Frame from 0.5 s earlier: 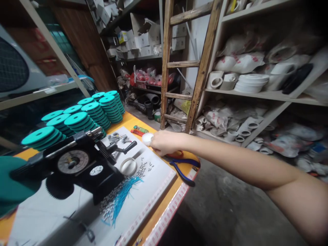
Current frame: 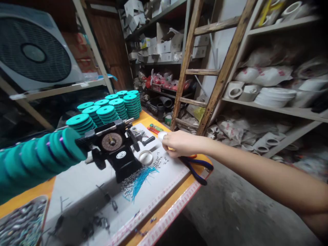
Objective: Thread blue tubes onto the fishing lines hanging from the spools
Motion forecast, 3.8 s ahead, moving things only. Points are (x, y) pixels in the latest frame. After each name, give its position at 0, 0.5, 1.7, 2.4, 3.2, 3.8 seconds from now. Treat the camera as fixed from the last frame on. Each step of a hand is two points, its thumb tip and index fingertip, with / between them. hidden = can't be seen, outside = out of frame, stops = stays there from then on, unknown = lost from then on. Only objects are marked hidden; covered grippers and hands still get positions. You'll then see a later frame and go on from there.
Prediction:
right hand: (167, 153)/(168, 150) outside outside outside outside/(145, 245) outside/(145, 245)

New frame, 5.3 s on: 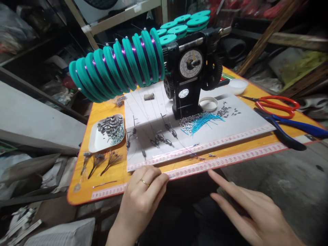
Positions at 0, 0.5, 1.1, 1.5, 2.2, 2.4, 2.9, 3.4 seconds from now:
small blue tube: hidden (167, 202) (166, 200) (160, 199) (161, 194) (162, 193) (163, 190) hidden
thin fishing line with sinker: (189, 174) (166, 189) (165, 188) (160, 185) (150, 182) (154, 180) (162, 181) (173, 176)
left hand: (162, 181)/(170, 179) (157, 198)/(164, 200) (163, 199)/(156, 191) (158, 205)/(158, 208) (159, 205)/(155, 193) (159, 202)/(161, 196) (157, 195)/(163, 198) (164, 180)/(169, 181)
right hand: (223, 199)/(213, 176) (175, 201)/(169, 201) (172, 199)/(171, 205) (169, 195)/(167, 199) (160, 198)/(156, 201) (162, 199)/(158, 201) (174, 184)/(167, 184) (191, 191)/(180, 174)

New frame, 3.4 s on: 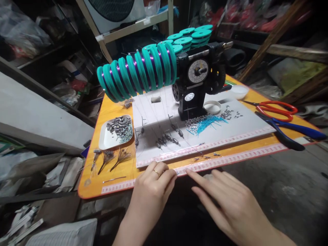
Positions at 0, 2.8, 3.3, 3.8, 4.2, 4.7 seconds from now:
small blue tube: hidden hidden hidden (199, 196) (178, 192) hidden
thin fishing line with sinker: (181, 172) (164, 176) (188, 189) (195, 182) (175, 181) (171, 171)
right hand: (199, 185)/(188, 169) (211, 151)/(208, 154) unknown

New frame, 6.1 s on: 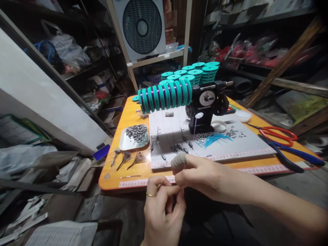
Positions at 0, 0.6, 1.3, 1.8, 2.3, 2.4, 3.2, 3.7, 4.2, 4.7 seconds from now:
small blue tube: hidden hidden hidden (208, 201) (190, 186) hidden hidden hidden hidden hidden
thin fishing line with sinker: (174, 176) (184, 178) (203, 181) (203, 188) (190, 179) (191, 179) (195, 174) (192, 174) (194, 171) (188, 175)
left hand: (174, 190)/(180, 193) (184, 196)/(193, 193) (207, 195)/(211, 201) (202, 206)/(208, 209) (184, 191)/(190, 192) (185, 192)/(192, 191) (201, 196)/(194, 204) (195, 197)/(196, 205) (198, 199)/(195, 205) (195, 197)/(190, 205)
right hand: (182, 183)/(176, 191) (179, 176)/(179, 184) (228, 210)/(213, 208) (223, 207)/(218, 218) (198, 178)/(191, 184) (195, 172)/(190, 179) (204, 205)/(206, 211) (197, 184)/(189, 187) (197, 195)/(200, 200) (202, 200)/(204, 207)

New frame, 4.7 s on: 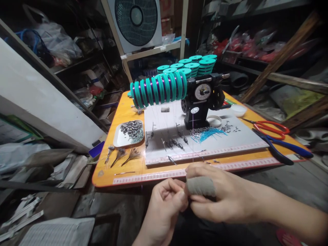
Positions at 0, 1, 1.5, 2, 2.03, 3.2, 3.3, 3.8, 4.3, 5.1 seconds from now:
thin fishing line with sinker: (181, 171) (190, 168) (188, 169) (192, 168) (191, 168) (188, 169) (187, 166) (195, 169) (195, 168) (179, 174)
left hand: (188, 193)/(183, 200) (191, 195)/(187, 203) (190, 199)/(194, 204) (196, 196)/(190, 205) (197, 196)/(191, 204) (191, 199)/(194, 205) (190, 194)/(187, 203) (202, 200)/(197, 209) (196, 201)/(202, 206) (173, 190)/(180, 189)
right hand: (194, 195)/(196, 201) (196, 200)/(201, 206) (189, 180)/(183, 184) (196, 204)/(204, 209) (196, 203)/(202, 208) (189, 180)/(183, 184) (197, 194)/(191, 199) (203, 214)/(208, 217) (202, 196)/(199, 202) (181, 174)/(175, 176)

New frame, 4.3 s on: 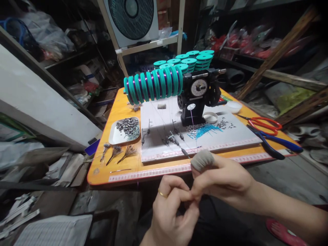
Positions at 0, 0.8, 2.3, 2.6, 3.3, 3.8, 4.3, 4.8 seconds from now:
small blue tube: hidden (174, 178) (180, 182) (182, 182) (183, 184) (180, 177) (178, 176) hidden
thin fishing line with sinker: (191, 164) (174, 170) (181, 159) (184, 158) (185, 158) (180, 160) (181, 157) (181, 154)
left hand: (191, 196)/(196, 201) (168, 186)/(175, 185) (174, 177)/(181, 180) (173, 170)/(174, 166) (176, 173)/(179, 177) (179, 179)/(183, 179) (177, 179)/(182, 177) (181, 178)/(180, 171)
right hand: (196, 192)/(193, 198) (177, 170)/(171, 173) (188, 177)/(183, 179) (191, 179)/(186, 181) (191, 177)/(186, 181) (186, 175)/(183, 177) (185, 174)/(182, 175) (180, 175)/(178, 176)

